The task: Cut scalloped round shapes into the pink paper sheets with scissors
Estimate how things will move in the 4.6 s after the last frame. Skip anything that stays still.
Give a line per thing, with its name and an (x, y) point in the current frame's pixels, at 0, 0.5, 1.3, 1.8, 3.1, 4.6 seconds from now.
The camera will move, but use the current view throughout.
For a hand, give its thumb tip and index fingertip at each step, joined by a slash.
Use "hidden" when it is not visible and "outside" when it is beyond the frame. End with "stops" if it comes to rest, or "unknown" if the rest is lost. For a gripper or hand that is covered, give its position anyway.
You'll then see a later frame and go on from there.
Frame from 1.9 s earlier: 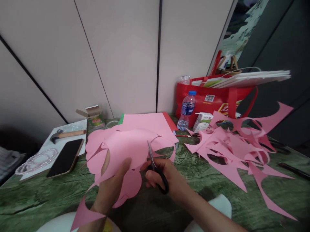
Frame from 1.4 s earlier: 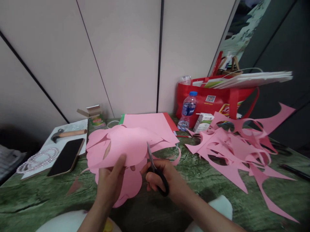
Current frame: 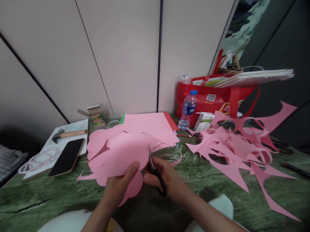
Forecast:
right hand: (141, 181)/(148, 174) (141, 179)/(147, 174) (141, 178)/(146, 174) (142, 177)/(146, 173) (141, 179)/(146, 182) (141, 182)/(144, 175)

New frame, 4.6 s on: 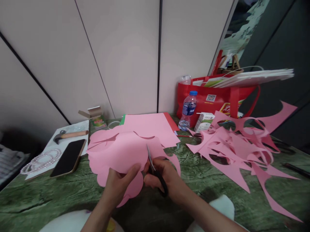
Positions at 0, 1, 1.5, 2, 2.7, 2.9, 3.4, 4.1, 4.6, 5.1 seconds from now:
black-handled scissors: (154, 170) (154, 170) (152, 171) (160, 162) (157, 164) (156, 165) (157, 164) stops
rounded pink paper piece: (127, 153) (126, 150) (127, 153) (136, 143) (136, 143) (131, 145) (134, 147) stops
left hand: (138, 161)/(132, 151) (136, 160)/(134, 157) (138, 161)/(137, 160) (147, 153)/(147, 150) (144, 155)/(147, 156) (143, 155)/(145, 155) (143, 159)/(143, 153) (144, 160)/(145, 162) (144, 160)/(143, 154) (143, 159)/(142, 154)
right hand: (141, 182)/(145, 175) (143, 178)/(147, 177) (141, 181)/(147, 183) (148, 165)/(149, 165) (151, 161)/(149, 168) (150, 166)/(145, 168) (147, 171)/(150, 170) (147, 174)/(151, 169) (147, 172)/(153, 170) (146, 170)/(154, 171)

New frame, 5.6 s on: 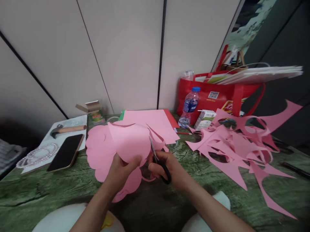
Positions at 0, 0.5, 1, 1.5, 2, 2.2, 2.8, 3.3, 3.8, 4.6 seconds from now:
left hand: (140, 156)/(139, 150) (139, 155)/(138, 150) (140, 153)/(136, 164) (143, 156)/(137, 165) (142, 155)/(136, 167) (142, 155)/(135, 167) (139, 154)/(134, 165) (144, 156)/(139, 173) (146, 158)/(139, 174) (143, 159)/(138, 171)
right hand: (146, 165)/(152, 168) (145, 167)/(153, 169) (143, 169)/(148, 172) (144, 173)/(149, 168) (144, 170)/(149, 169) (144, 169)/(150, 169) (144, 171)/(151, 173) (142, 168)/(149, 172) (143, 169)/(146, 166) (143, 169)/(150, 167)

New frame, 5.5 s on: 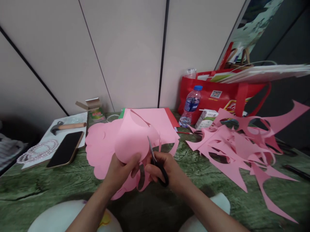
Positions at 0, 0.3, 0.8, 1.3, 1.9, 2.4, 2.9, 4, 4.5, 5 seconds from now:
rounded pink paper piece: (133, 139) (134, 142) (135, 144) (134, 144) (134, 144) (133, 143) (132, 142) (134, 146) stops
left hand: (140, 155)/(135, 171) (144, 156)/(138, 172) (142, 158)/(137, 171) (142, 159)/(136, 172) (140, 158)/(133, 172) (140, 157)/(133, 172) (137, 152)/(137, 165) (142, 157)/(141, 152) (142, 157)/(140, 150) (143, 158)/(140, 149)

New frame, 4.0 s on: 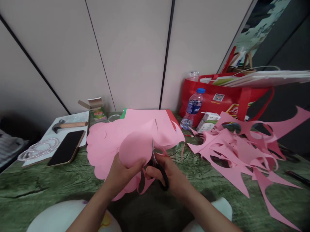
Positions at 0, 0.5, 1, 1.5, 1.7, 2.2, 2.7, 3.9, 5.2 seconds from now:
left hand: (144, 158)/(143, 153) (145, 158)/(142, 151) (145, 159)/(142, 150) (144, 158)/(140, 148) (143, 157)/(139, 149) (141, 156)/(138, 148) (137, 151)/(138, 150) (143, 157)/(141, 167) (144, 157)/(141, 167)
right hand: (142, 170)/(147, 171) (141, 172)/(148, 170) (142, 171)/(148, 168) (143, 170)/(149, 169) (143, 170)/(149, 169) (144, 168)/(150, 169) (143, 168)/(149, 171) (144, 178)/(148, 170) (143, 177)/(149, 170)

